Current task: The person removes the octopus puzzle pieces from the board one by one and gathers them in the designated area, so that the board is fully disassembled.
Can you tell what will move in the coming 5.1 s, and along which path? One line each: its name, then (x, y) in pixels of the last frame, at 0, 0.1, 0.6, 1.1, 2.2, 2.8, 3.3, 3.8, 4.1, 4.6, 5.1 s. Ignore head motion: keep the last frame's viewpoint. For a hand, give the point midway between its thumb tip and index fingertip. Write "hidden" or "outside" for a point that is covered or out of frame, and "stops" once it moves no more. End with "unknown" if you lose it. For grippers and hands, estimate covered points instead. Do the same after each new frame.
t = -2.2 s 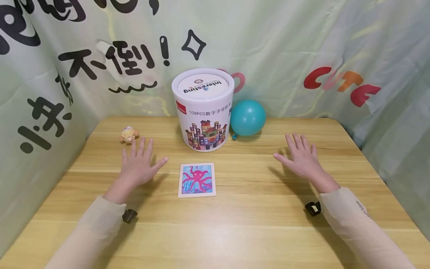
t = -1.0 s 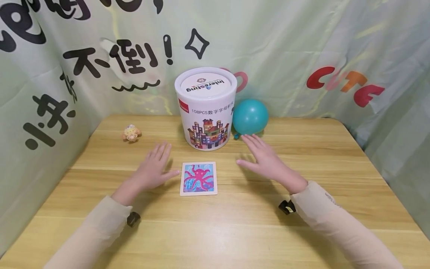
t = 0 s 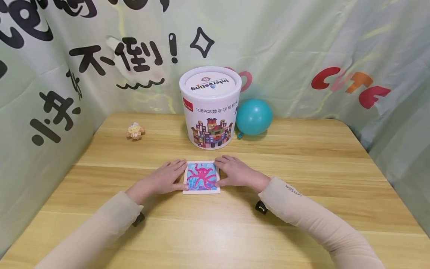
square wooden puzzle board: (202, 177) (203, 177) (218, 176) (229, 176) stops
light blue corner puzzle piece: (192, 168) (193, 168) (209, 166) (218, 166) (217, 167) (218, 166) (218, 166) (218, 165) (225, 161) (257, 155) (264, 156)
blue puzzle piece with pink octopus head: (202, 167) (203, 167) (218, 166) (228, 166) hidden hidden hidden hidden hidden (228, 167) (228, 167)
blue corner puzzle piece with pink tentacle: (211, 168) (212, 168) (228, 166) (237, 166) hidden hidden hidden hidden (237, 167) stops
blue and pink edge puzzle piece: (191, 177) (193, 177) (208, 175) (219, 175) stops
pink octopus body puzzle piece: (202, 176) (203, 176) (218, 175) (229, 175) stops
pink striped edge puzzle piece: (212, 177) (213, 177) (228, 175) (239, 176) hidden hidden hidden hidden hidden (238, 176) (238, 176)
left hand: (191, 176) (192, 175) (208, 174) (218, 175) unknown

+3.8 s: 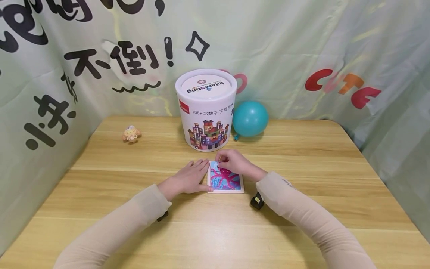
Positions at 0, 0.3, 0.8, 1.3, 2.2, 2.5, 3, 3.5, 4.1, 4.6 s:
light blue corner puzzle piece: (215, 166) (221, 162) (253, 156) (260, 157) stops
right hand: (220, 164) (228, 160) (260, 154) (267, 155) (257, 151) (241, 159) (223, 170) (222, 171) (225, 168) (228, 167)

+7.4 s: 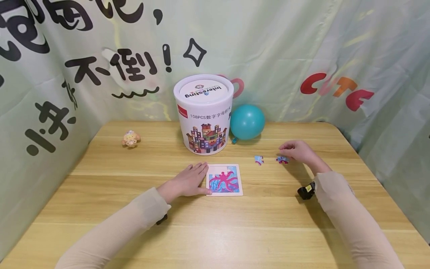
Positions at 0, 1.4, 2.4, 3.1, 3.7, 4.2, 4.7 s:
blue corner puzzle piece with pink tentacle: (232, 171) (233, 170) (231, 168) (270, 153) (302, 159) (307, 160) (306, 161)
right hand: (284, 151) (232, 176) (234, 168) (274, 149) (308, 153) (311, 156) (312, 152)

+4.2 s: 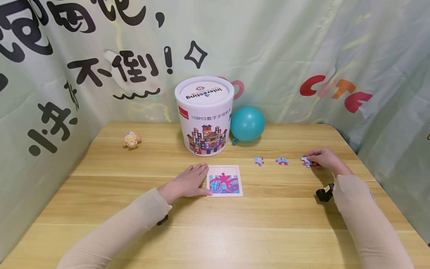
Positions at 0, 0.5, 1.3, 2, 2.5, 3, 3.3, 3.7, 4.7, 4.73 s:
blue and pink edge puzzle piece: (214, 180) (214, 180) (214, 180) (214, 180) (214, 180) (214, 180) (214, 179) (215, 179) (248, 175) (250, 175)
right hand: (310, 158) (311, 153) (272, 149) (233, 169) (220, 179) (220, 180) (221, 178) (221, 178) (255, 173) (256, 173)

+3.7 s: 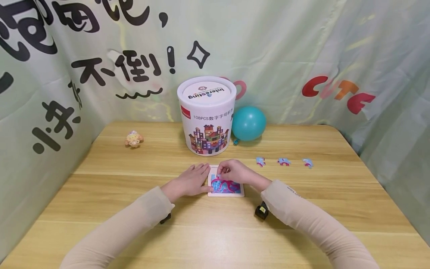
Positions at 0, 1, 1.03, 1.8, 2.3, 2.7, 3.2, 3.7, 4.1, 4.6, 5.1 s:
blue and pink edge puzzle piece: (216, 179) (250, 175) (251, 175) (265, 178) stops
right hand: (222, 178) (257, 173) (258, 173) (270, 175) (271, 175) (259, 171) (238, 176) (229, 178) (229, 181) (228, 179) (230, 174)

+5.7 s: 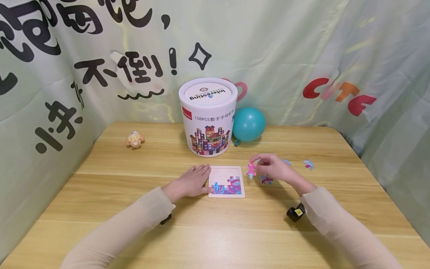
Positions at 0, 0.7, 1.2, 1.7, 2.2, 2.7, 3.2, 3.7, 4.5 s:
pink octopus body puzzle piece: (252, 170) (285, 175) (289, 178) stops
right hand: (256, 165) (290, 171) (295, 175) (294, 171) (276, 167) (257, 172) (242, 180) (237, 182) (239, 185)

